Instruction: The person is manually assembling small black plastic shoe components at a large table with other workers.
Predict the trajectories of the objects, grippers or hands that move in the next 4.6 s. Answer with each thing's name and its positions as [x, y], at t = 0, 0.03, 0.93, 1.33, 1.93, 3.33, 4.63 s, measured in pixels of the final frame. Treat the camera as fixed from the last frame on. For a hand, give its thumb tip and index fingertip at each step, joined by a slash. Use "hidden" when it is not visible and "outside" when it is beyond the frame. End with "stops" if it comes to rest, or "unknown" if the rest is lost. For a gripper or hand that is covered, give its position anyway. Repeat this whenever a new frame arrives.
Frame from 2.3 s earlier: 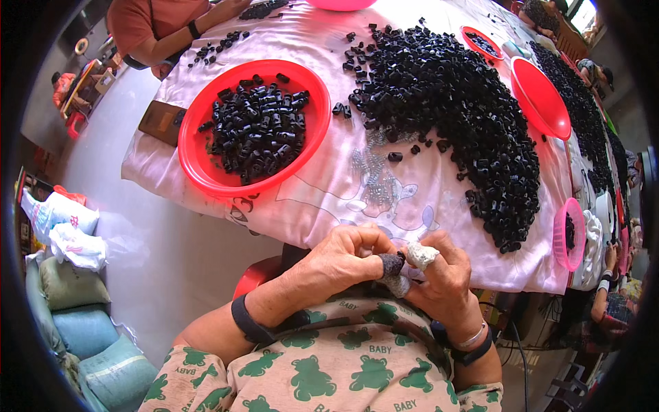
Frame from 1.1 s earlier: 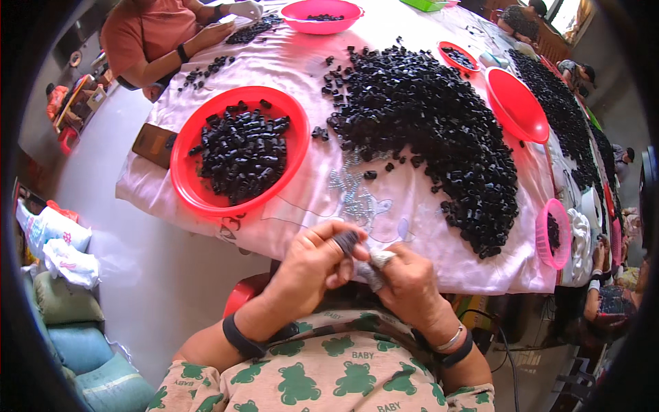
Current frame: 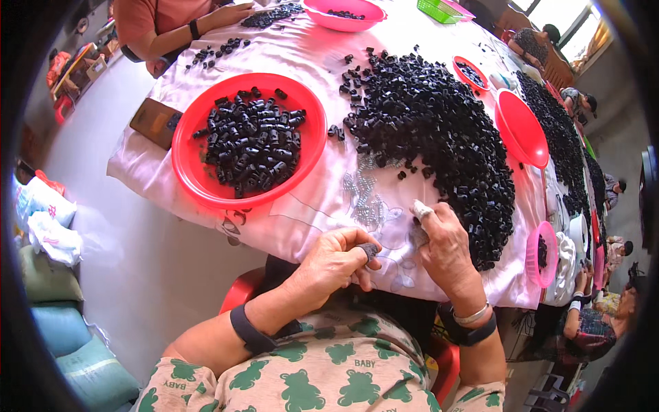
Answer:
black plastic cord-lock barrel: [377, 248] [377, 248] [392, 258] [387, 252] [388, 257] [377, 269] [378, 269]
left hand: [372, 250]/[379, 252] [372, 249]/[379, 251] [382, 256]/[382, 252] [375, 253]/[378, 243] [383, 257]/[386, 249] [358, 274]/[372, 265] [363, 273]/[375, 265]
right hand: [420, 231]/[413, 213] [421, 234]/[416, 214] [390, 268]/[401, 243] [392, 269]/[403, 242] [396, 274]/[398, 247] [426, 224]/[422, 198] [426, 215]/[417, 196]

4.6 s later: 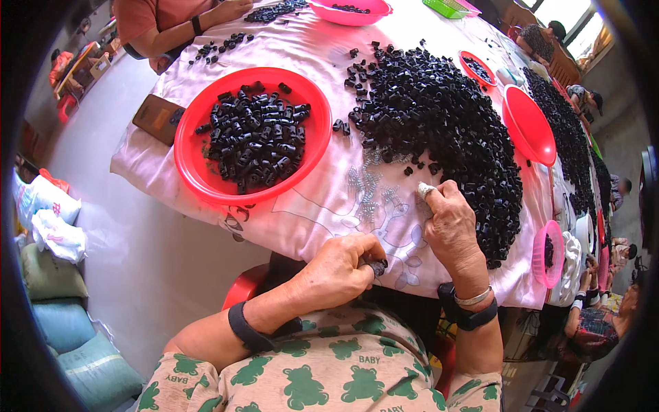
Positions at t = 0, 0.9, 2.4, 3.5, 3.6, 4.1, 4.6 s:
black plastic cord-lock barrel: [382, 265] [385, 247] [391, 255] [385, 247] [381, 244] [382, 249] [383, 250]
left hand: [367, 268]/[380, 261] [383, 251]/[387, 247] [390, 258]/[395, 254] [385, 249]/[392, 249] [380, 248]/[385, 248] [379, 252]/[384, 250] [380, 254]/[384, 252]
right hand: [432, 210]/[423, 190] [423, 221]/[424, 204] [415, 264]/[411, 247] [406, 264]/[398, 242] [417, 259]/[412, 240] [463, 226]/[460, 213] [455, 186]/[443, 162]

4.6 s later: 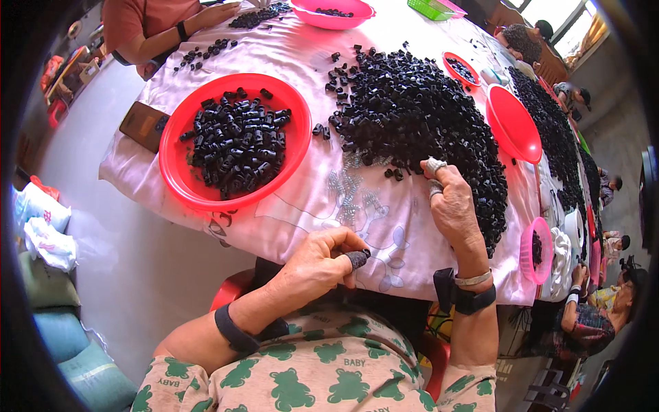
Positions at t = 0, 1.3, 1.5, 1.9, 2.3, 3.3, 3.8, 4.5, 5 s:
small black plastic plunger: hidden hidden [411, 211] [411, 211] [411, 219] [409, 240] [415, 243] [421, 246] [417, 252]
right hand: [438, 187]/[425, 164] [422, 198]/[411, 191] [439, 219]/[428, 203] [437, 236]/[426, 212] [426, 232]/[412, 209] [426, 247]/[420, 224] [418, 251]/[409, 230] [441, 251]/[438, 237] [433, 261]/[425, 244]

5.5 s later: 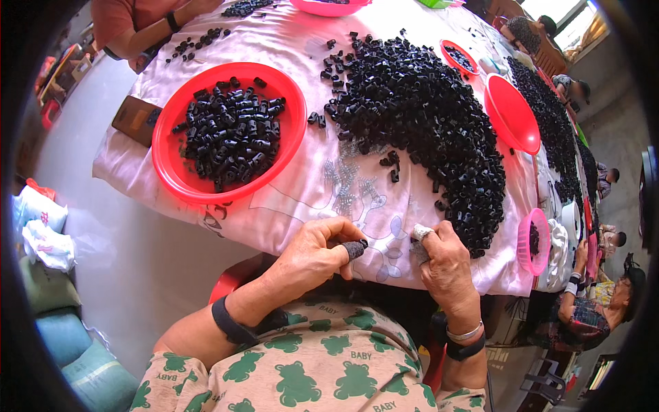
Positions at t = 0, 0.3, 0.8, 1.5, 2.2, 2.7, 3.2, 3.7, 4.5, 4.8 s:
black plastic cord-lock barrel: [364, 244] [362, 245] [363, 247] [373, 236] [374, 237] [374, 236] [374, 240] [374, 243] [374, 251] [373, 254]
small black plastic plunger: [414, 240] [416, 242] [402, 233] [384, 228] [377, 231] [376, 230] [376, 236] [376, 240] [376, 246] hidden
left hand: [361, 247]/[365, 245] [359, 248]/[364, 244] [357, 250]/[363, 246] [372, 239]/[376, 235] [372, 238]/[376, 233] [373, 236]/[375, 233] [369, 244]/[375, 239] [364, 249]/[374, 244] [366, 258]/[371, 253] [365, 259]/[368, 256]
right hand: [427, 249]/[419, 232] [422, 250]/[420, 236] [399, 242]/[403, 228] [392, 231]/[385, 218] [381, 243]/[382, 222] [367, 260]/[380, 222] [372, 258]/[380, 228] [371, 261]/[377, 229] [375, 261]/[381, 238] [374, 265]/[380, 250]

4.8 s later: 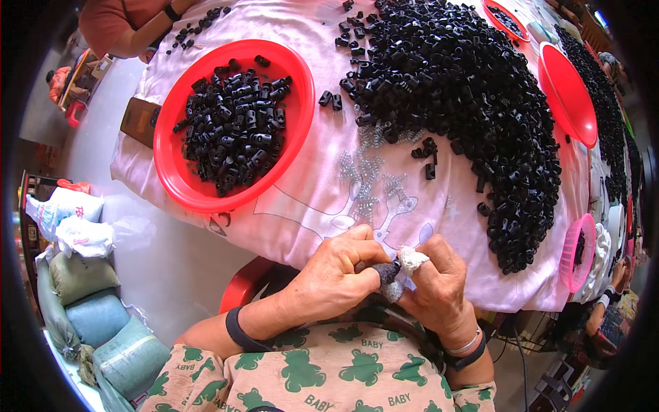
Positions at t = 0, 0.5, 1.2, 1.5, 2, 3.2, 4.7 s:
black plastic cord-lock barrel: [430, 172] [430, 172] [430, 172] [430, 172] [430, 172] [430, 172] [387, 253]
left hand: [384, 273]/[389, 268] [382, 274]/[384, 270] [387, 263]/[392, 267] [394, 269]/[398, 281] [395, 263]/[394, 273] [253, 161]/[292, 163] [384, 258]/[391, 236]
right hand: [396, 277]/[403, 263] [398, 275]/[406, 267] [391, 274]/[409, 258] [380, 287]/[404, 260] [384, 286]/[403, 256] [422, 246]/[432, 224] [404, 264]/[405, 247]

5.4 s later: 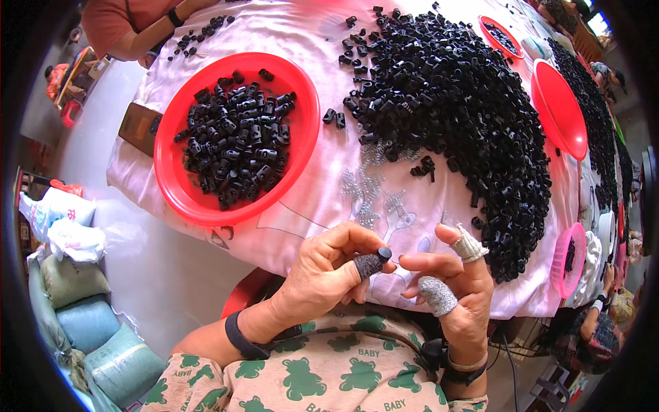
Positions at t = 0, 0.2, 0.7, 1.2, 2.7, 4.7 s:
black plastic cord-lock barrel: [383, 254] [385, 256] [392, 269] [388, 261] [334, 211] [365, 239]
left hand: [379, 260]/[381, 245] [379, 261]/[381, 249] [377, 280]/[392, 259] [384, 272]/[391, 257] [332, 216]/[341, 208] [366, 246]/[372, 239]
right hand: [419, 291]/[439, 227] [409, 293]/[424, 238] [393, 296]/[398, 260] [392, 298]/[398, 265] [424, 244]/[430, 203] [451, 202]/[448, 182]

